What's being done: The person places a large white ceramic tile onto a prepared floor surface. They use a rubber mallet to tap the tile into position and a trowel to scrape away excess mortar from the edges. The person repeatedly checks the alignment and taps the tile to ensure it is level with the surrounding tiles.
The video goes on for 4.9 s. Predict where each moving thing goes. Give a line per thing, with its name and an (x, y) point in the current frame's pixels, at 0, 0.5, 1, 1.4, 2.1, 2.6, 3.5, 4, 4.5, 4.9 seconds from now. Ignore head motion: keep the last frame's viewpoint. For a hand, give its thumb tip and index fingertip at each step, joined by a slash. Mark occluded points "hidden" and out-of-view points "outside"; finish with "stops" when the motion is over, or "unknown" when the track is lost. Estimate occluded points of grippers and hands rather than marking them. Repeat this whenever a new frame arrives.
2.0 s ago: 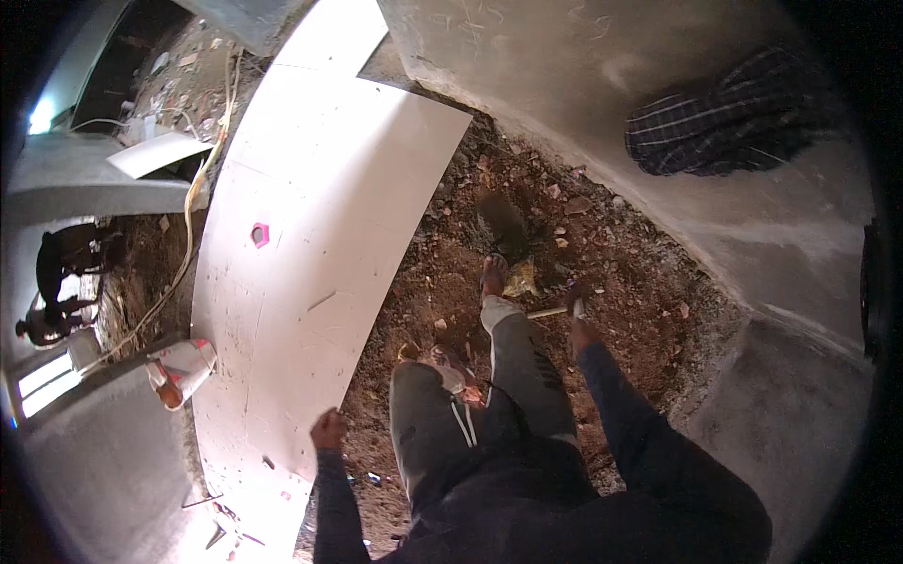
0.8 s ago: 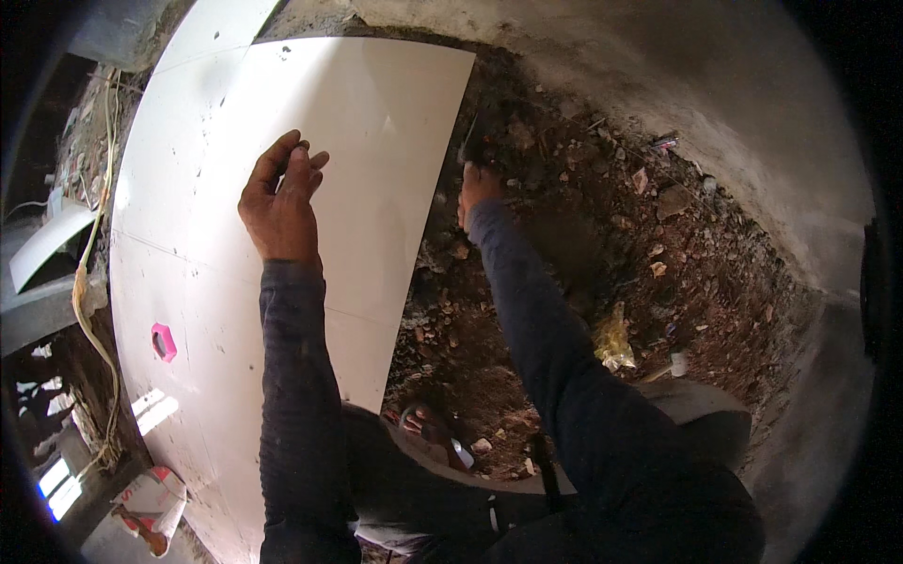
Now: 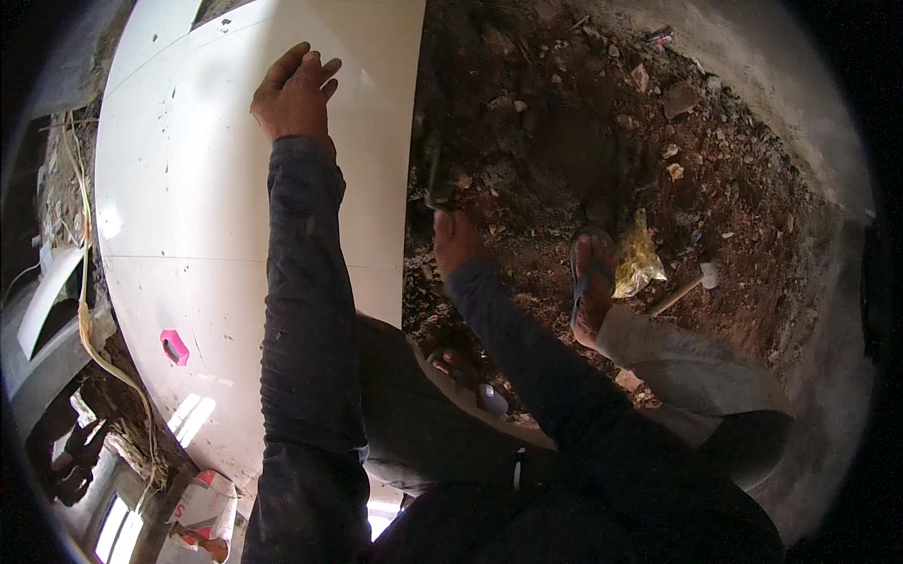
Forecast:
steel trowel with wooden handle: (433, 190) (425, 194) (424, 204) (437, 218) (422, 265) (413, 298) (425, 315) (419, 272) (413, 314) (412, 304)
left hand: (313, 58)/(307, 50) (302, 68)/(298, 58) (306, 73)/(304, 61) (309, 67)/(304, 55) (305, 73)/(304, 62) (288, 86)/(293, 68) (278, 97)/(288, 78) (305, 70)/(320, 53) (381, 56)/(369, 35) (302, 74)/(320, 58)
right hand: (436, 213)/(462, 203) (437, 206)/(434, 226) (430, 198)/(456, 193) (436, 249)/(439, 247) (423, 292)/(440, 280) (421, 329)/(438, 314) (430, 333)/(446, 317) (431, 285)/(441, 276) (422, 330)/(432, 336) (425, 331)/(434, 323)

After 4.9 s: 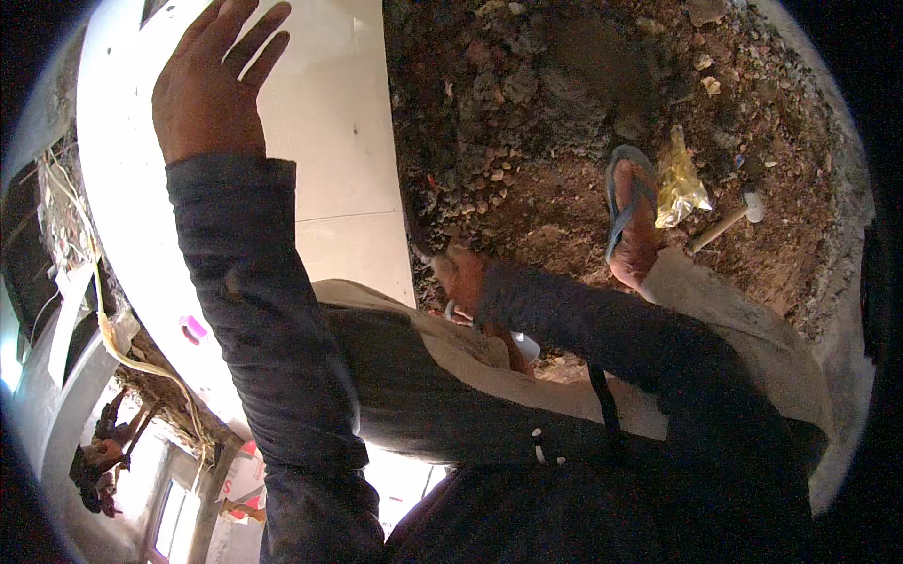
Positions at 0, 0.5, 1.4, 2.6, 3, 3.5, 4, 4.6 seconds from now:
steel trowel with wooden handle: (423, 248) (430, 255) (499, 221) outside (430, 8) outside outside outside
left hand: (205, 28)/(234, 4) (194, 40)/(223, 13) (255, 57)/(249, 42) (283, 213)/(271, 195) (293, 202)/(286, 184) (290, 222)/(282, 205) (303, 180)/(295, 160) (281, 195)/(274, 178)
right hand: (441, 277)/(451, 266) (440, 276)/(459, 251) (562, 232)/(545, 216) outside (444, 8)/(441, 33) outside outside outside

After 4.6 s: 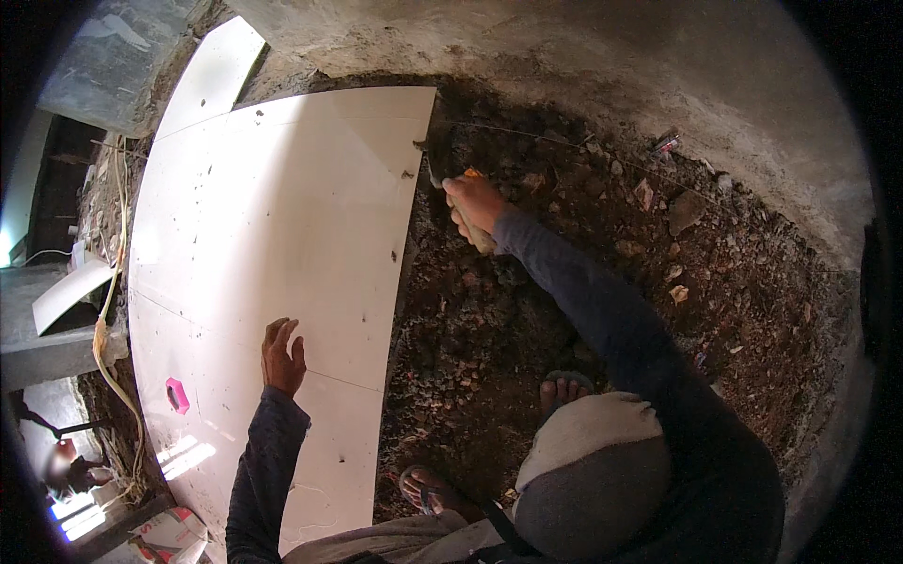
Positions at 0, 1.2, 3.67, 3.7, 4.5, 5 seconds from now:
steel trowel with wooden handle: (439, 179) (456, 106) (453, 175) (445, 171) (437, 202) hidden
left hand: (296, 339)/(295, 323) (281, 368)/(278, 350) (271, 379)/(268, 363) (272, 383)/(269, 367) (285, 367)/(281, 350) (290, 359)/(284, 342)
right hand: (447, 181)/(450, 202) (468, 97)/(469, 118) (455, 179)/(452, 198) (454, 174)/(451, 194) (443, 202)/(438, 223) (502, 193)/(501, 198)

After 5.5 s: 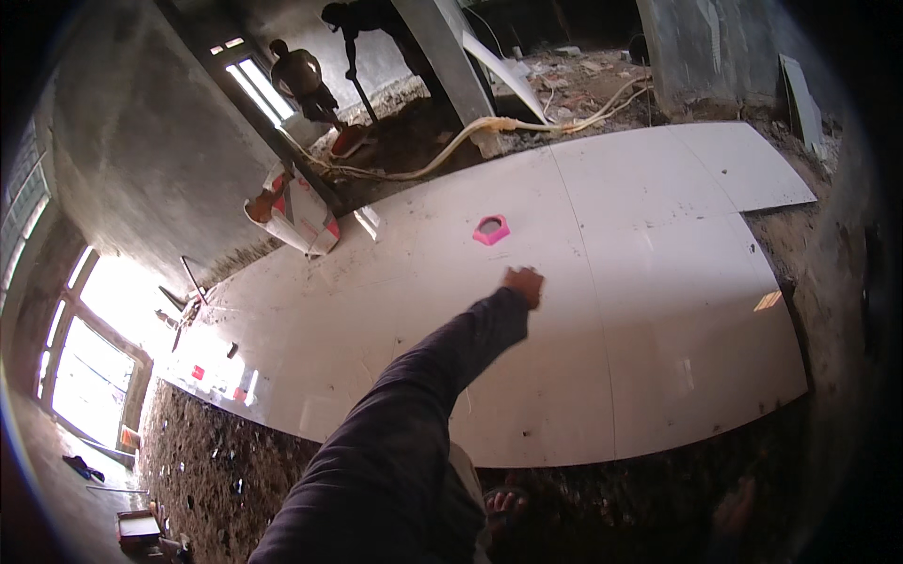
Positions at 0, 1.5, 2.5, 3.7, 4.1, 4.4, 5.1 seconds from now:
steel trowel with wooden handle: hidden (751, 466) (728, 446) (724, 444) (681, 453) (657, 489) (654, 472)
left hand: (534, 297)/(534, 288) (465, 215)/(474, 202) (595, 528)/(635, 491) (591, 528)/(627, 491) (601, 529)/(637, 490) (610, 523)/(643, 486) (636, 496)/(662, 454)
right hand: (754, 481)/(743, 480) (746, 495)/(734, 493) (726, 455)/(712, 468) (720, 454)/(707, 465) (680, 462)/(665, 475) (656, 498)/(638, 511) (666, 499)/(677, 484)

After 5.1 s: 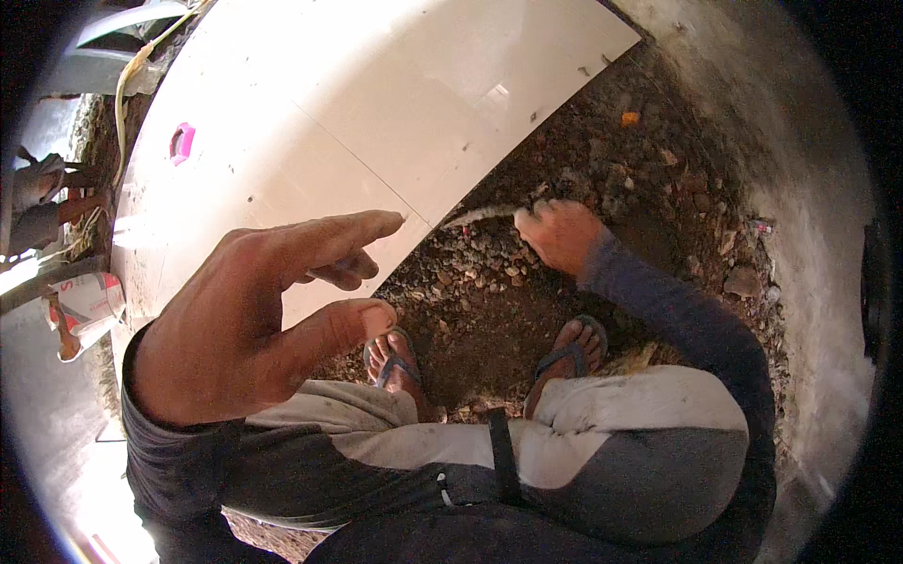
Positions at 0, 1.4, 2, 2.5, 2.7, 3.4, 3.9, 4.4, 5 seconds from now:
steel trowel with wooden handle: (491, 213) (481, 215) (508, 161) (626, 159) (616, 132) (618, 123) (615, 118) (535, 151) (490, 213)
left hand: (382, 323)/(391, 221) (375, 326)/(382, 227) (389, 293)/(390, 211) (392, 259)/(383, 200) (388, 249)/(381, 199) (366, 237)/(371, 191) (364, 245)/(368, 197) (388, 247)/(391, 202) (380, 252)/(380, 201)
right hand: (532, 229)/(530, 208) (519, 221)/(518, 205) (552, 177)/(554, 161) (631, 185)/(622, 181) (633, 150)/(613, 152) (637, 140)/(610, 142) (627, 127)/(601, 134) (558, 157)/(544, 173) (513, 212)/(493, 235)

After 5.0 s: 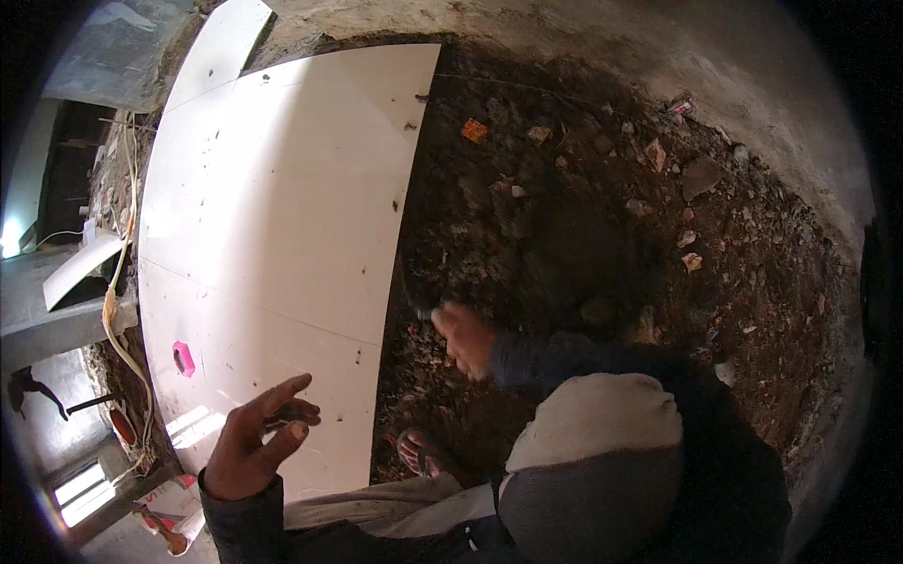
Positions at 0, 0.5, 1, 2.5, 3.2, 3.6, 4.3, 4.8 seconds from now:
steel trowel with wooden handle: (422, 303) (452, 279) (431, 161) (559, 251) (517, 64) (473, 124) (457, 80) (456, 96)
left hand: (303, 426)/(299, 381) (311, 426)/(306, 380) (311, 408)/(304, 363) (323, 424)/(321, 377) (318, 426)/(311, 384) (319, 419)/(316, 376) (304, 427)/(303, 388) (302, 439)/(300, 397)
right hand: (438, 291)/(436, 317) (459, 279)/(461, 299) (443, 173)/(453, 195) (584, 280)/(592, 256) (510, 99)/(530, 73) (495, 123)/(484, 135) (469, 84)/(462, 106) (464, 93)/(464, 119)

